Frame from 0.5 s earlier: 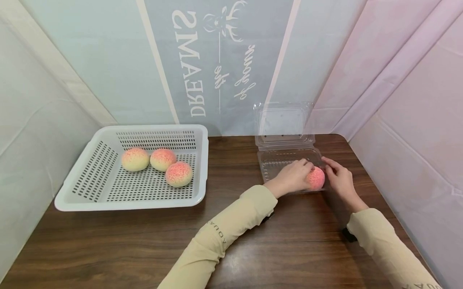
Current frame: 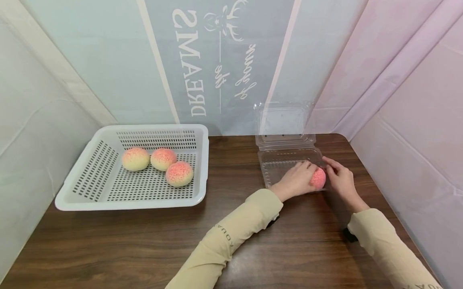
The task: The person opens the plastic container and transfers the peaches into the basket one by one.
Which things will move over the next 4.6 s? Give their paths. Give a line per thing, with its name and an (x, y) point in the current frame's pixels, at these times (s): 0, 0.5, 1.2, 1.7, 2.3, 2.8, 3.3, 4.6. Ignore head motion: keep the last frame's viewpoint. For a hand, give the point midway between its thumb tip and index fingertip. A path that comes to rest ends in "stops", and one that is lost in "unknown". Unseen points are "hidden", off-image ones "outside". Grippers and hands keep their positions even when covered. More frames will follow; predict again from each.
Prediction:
pink and yellow peach: (313, 178) (314, 179) (313, 178) (307, 177) (295, 177) (291, 177) stops
left hand: (322, 179) (325, 179) (328, 181) (321, 178) (311, 173) (307, 173) stops

